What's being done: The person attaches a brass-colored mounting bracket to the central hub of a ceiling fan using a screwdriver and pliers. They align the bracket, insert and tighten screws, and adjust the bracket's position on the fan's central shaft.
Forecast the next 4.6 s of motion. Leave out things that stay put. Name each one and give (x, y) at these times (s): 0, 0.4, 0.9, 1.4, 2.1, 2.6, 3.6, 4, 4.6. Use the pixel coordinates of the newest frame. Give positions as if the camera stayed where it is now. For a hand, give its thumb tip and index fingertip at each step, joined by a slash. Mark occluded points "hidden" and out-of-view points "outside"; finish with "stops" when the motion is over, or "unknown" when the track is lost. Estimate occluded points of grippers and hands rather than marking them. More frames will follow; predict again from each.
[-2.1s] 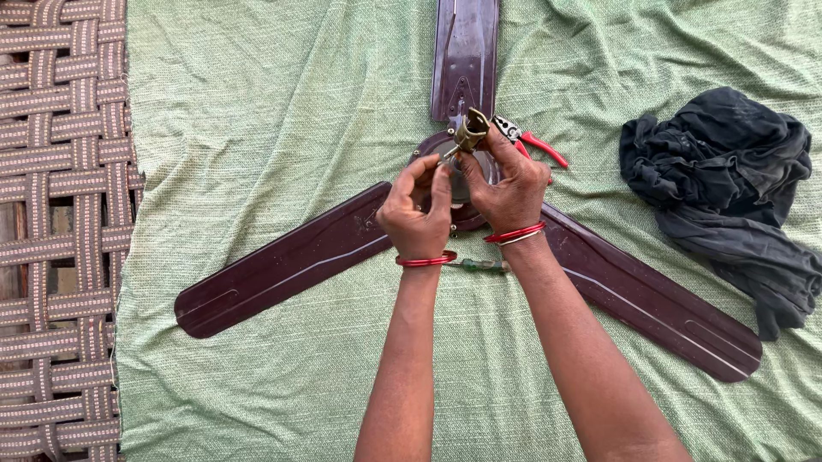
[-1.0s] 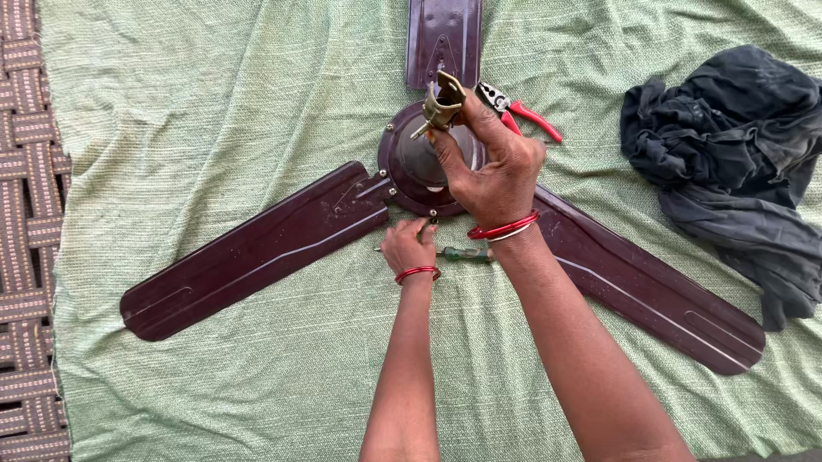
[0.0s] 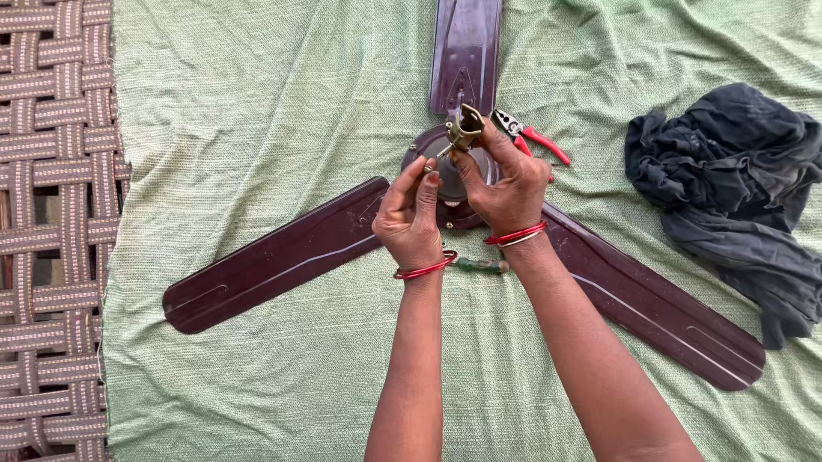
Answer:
left hand: (433, 179)/(421, 161) (440, 171)/(430, 154) (443, 169)/(433, 154) (444, 162)/(435, 156) (448, 161)/(437, 162) (445, 169)/(436, 155) (442, 163)/(437, 160) (444, 174)/(435, 161) (446, 167)/(439, 157)

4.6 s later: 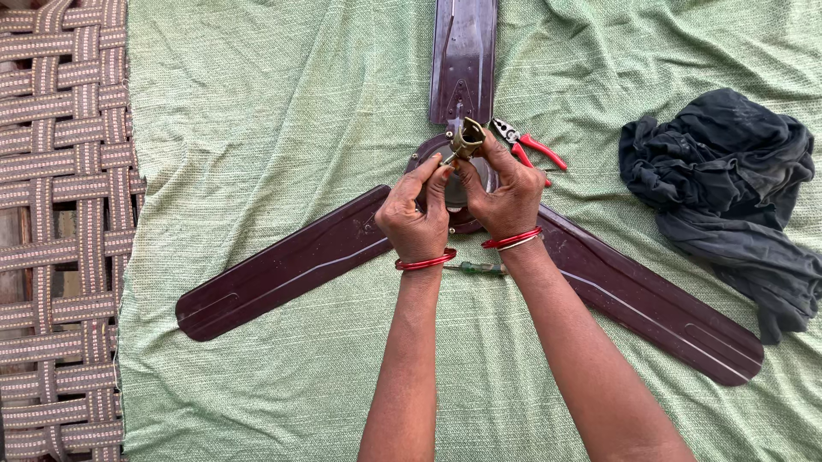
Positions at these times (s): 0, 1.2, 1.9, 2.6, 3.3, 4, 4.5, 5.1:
left hand: (446, 166)/(440, 157) (450, 169)/(444, 157) (452, 168)/(432, 150) (454, 171)/(442, 161) (450, 174)/(434, 156) (466, 155)/(449, 123) (467, 151)/(453, 135) (460, 150)/(449, 133)

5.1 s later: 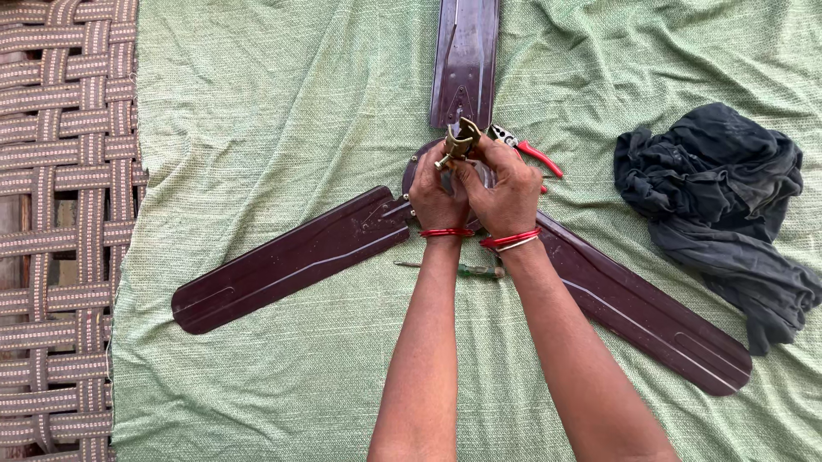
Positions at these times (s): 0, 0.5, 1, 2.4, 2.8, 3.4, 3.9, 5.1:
red-handled pliers: (518, 146) (518, 146) (518, 146) hidden (425, 260) (405, 254) (402, 253) (390, 228)
brass mounting bracket: (461, 139) (458, 140) (452, 130) (450, 139) (460, 150) (469, 158) stops
left hand: (457, 155)/(447, 139) (462, 182)/(442, 165) (548, 204)/(537, 184) (520, 229)/(521, 215) (407, 280)/(434, 271) (407, 281)/(417, 272) (404, 274)/(409, 269) (397, 273)/(388, 252)
right hand: (456, 161)/(469, 138) (452, 160)/(462, 131) (449, 154)/(460, 123) (450, 163)/(461, 128) (457, 173)/(462, 139) (458, 179)/(463, 159) (457, 177)/(463, 158) (456, 176)/(466, 151)

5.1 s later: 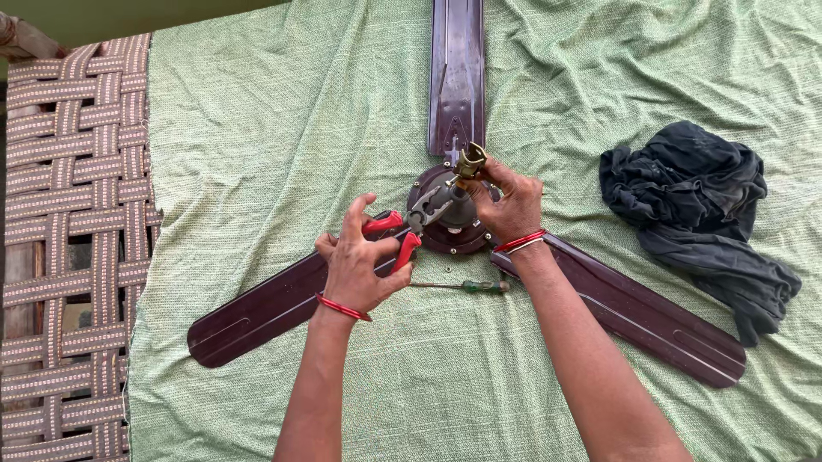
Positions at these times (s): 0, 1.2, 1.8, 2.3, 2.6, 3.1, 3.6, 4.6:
red-handled pliers: (403, 230) (406, 216) (407, 217) (405, 216) (405, 198) (405, 198) (401, 215) (401, 224)
left hand: (410, 275)/(401, 255) (410, 261)/(401, 247) (406, 253)/(393, 248) (394, 241)/(398, 190) (397, 212)/(405, 188) (387, 211)/(404, 192) (387, 232)/(395, 194) (394, 221)/(395, 207)

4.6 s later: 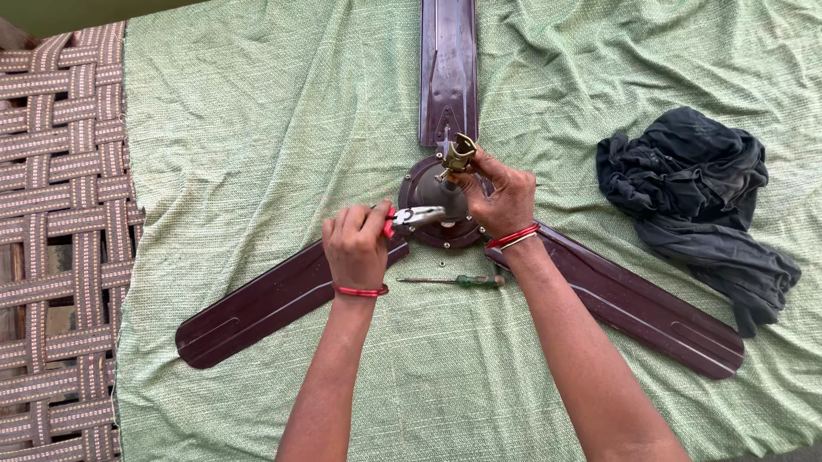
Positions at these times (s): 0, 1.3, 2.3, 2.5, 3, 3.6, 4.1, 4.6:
red-handled pliers: (393, 219) (427, 271) stops
brass mounting bracket: (459, 153) (458, 156) (456, 158) (456, 158) (456, 157) (454, 160) (451, 163) (435, 156)
small metal nut: (438, 177) (438, 177) (438, 183) (439, 179) (442, 179) (441, 187) (418, 192) (418, 192)
left hand: (386, 216)/(386, 201) (429, 196)/(419, 182) (444, 189)/(428, 174) (442, 183)/(432, 176) (445, 184)/(435, 179) (448, 193)/(430, 177) (438, 264)/(404, 233) (456, 245)/(400, 208)

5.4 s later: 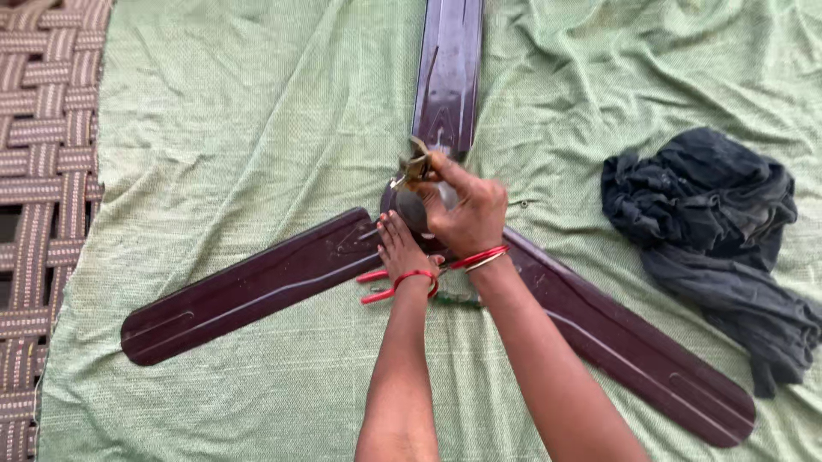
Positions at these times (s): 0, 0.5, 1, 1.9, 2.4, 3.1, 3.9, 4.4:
brass mounting bracket: (414, 162) (404, 169) (397, 174) (395, 167) (394, 158) (400, 147) (439, 117) (464, 91)
left hand: (441, 259)/(385, 213) (443, 255)/(378, 217) (442, 246)/(376, 210) (442, 234)/(376, 200) (441, 232)/(377, 197) (443, 228)/(380, 193) (454, 211)/(393, 176) (457, 198)/(400, 160)
right hand: (417, 183)/(424, 154) (411, 189)/(416, 158) (405, 192)/(410, 161) (403, 188)/(406, 163) (398, 184)/(403, 149) (402, 175)/(404, 146) (429, 145)/(428, 119) (446, 121)/(444, 98)

